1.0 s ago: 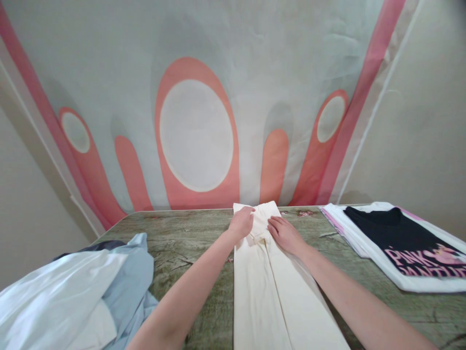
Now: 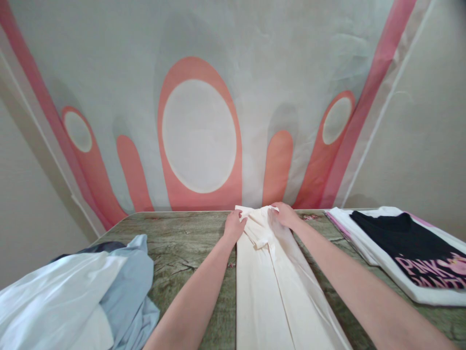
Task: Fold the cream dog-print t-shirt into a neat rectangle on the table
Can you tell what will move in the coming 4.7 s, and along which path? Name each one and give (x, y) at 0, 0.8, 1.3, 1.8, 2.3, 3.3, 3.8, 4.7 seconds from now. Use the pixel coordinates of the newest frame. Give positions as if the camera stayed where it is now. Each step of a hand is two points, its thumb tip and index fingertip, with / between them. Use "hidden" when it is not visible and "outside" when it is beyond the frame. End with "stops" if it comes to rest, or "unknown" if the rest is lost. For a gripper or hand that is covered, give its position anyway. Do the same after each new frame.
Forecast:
cream dog-print t-shirt: (274, 284) (274, 280) (274, 281) (274, 282) (276, 289) (277, 291) (278, 299) (276, 297)
left hand: (245, 218)/(242, 213) (247, 217)/(249, 212) (270, 236)/(265, 223) (270, 236)/(261, 221) (266, 235)/(261, 222) (259, 248)/(261, 249) (268, 250)/(266, 251) (266, 250)/(263, 251)
right hand: (274, 209)/(271, 206) (273, 206)/(271, 203) (267, 214)/(268, 208) (271, 223)/(271, 214) (273, 235)/(269, 225) (278, 279)/(275, 253) (279, 314)/(272, 277) (281, 316)/(272, 278)

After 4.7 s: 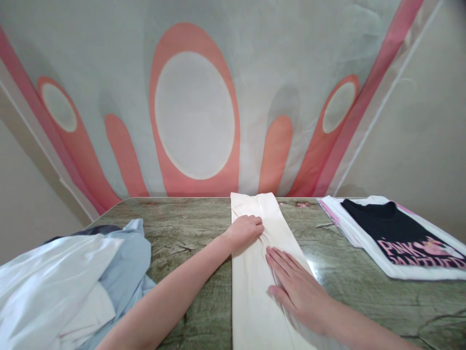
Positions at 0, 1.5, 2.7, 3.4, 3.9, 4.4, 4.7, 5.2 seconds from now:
cream dog-print t-shirt: (267, 274) (266, 262) (268, 267) (270, 269) (268, 264) (266, 260) (266, 258) (268, 264)
left hand: (260, 234)/(257, 235) (238, 209)/(235, 207) (249, 217)/(253, 209) (254, 223)/(259, 216) (260, 219)/(262, 215) (258, 211)/(252, 199) (258, 212)/(251, 200) (261, 218)/(252, 204)
right hand: (271, 290)/(265, 258) (252, 237)/(245, 226) (257, 239)/(246, 237) (261, 233)/(256, 233) (261, 234)/(257, 237) (261, 227)/(256, 227) (277, 207)/(276, 203) (280, 216)/(280, 211)

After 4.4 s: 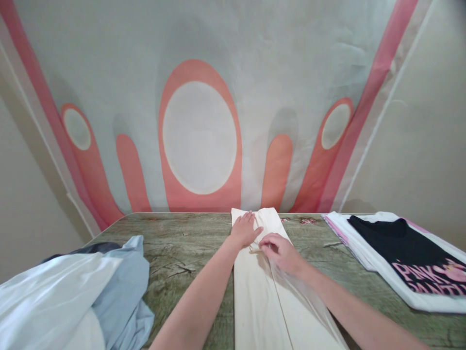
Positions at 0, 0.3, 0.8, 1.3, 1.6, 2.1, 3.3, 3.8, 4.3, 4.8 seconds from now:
left hand: (262, 228)/(255, 215) (262, 228)/(255, 216) (265, 235)/(256, 220) (266, 236)/(257, 221) (264, 233)/(254, 219) (258, 229)/(251, 218) (266, 234)/(268, 225) (276, 240)/(272, 227) stops
right hand: (266, 246)/(261, 246) (282, 224)/(281, 219) (286, 234)/(285, 227) (272, 217)/(269, 214) (269, 215)/(269, 217) (278, 213)/(275, 209) (287, 208)/(285, 210) (283, 219)/(284, 222) (283, 220)/(284, 220) (288, 218)/(291, 223)

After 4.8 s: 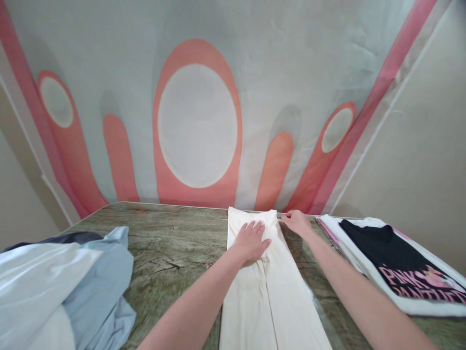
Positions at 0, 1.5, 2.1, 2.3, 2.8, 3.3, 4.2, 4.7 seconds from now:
cream dog-print t-shirt: (264, 284) (263, 281) (263, 284) (262, 283) (261, 281) (261, 283) (263, 287) (263, 299)
left hand: (270, 240)/(266, 226) (246, 225)/(238, 214) (246, 225)/(238, 214) (245, 224)/(238, 214) (244, 225)/(238, 215) (244, 225)/(238, 215) (253, 224)/(253, 215) (267, 242)/(267, 229)
right hand: (282, 218)/(285, 223) (267, 227)/(270, 215) (278, 235)/(275, 227) (281, 228)/(277, 227) (281, 218)/(280, 221) (278, 218)/(278, 219) (270, 244)/(266, 231) (284, 260)/(287, 240)

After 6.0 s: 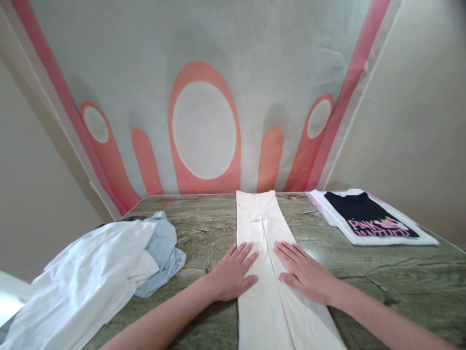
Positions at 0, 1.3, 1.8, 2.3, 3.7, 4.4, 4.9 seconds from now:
cream dog-print t-shirt: (269, 264) (266, 250) (273, 229) (263, 228) (261, 225) (263, 228) (264, 228)
left hand: (258, 279)/(260, 254) (262, 327)/(279, 322) (246, 205)/(254, 209) (247, 193)/(252, 196) (284, 230)/(281, 215) (278, 223)/(277, 213) (240, 201)/(239, 195)

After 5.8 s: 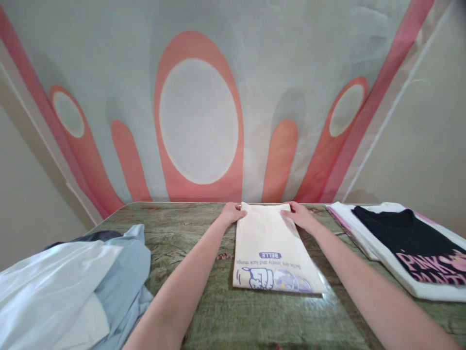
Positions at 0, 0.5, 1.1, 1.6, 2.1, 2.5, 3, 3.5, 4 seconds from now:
left hand: (246, 214)/(243, 215) (249, 205)/(250, 205) (248, 209)/(247, 207) (275, 227)/(272, 214) (264, 220)/(259, 209) (235, 207)/(236, 203) (239, 209)/(239, 200) (238, 211)/(239, 201) (268, 228)/(265, 214)

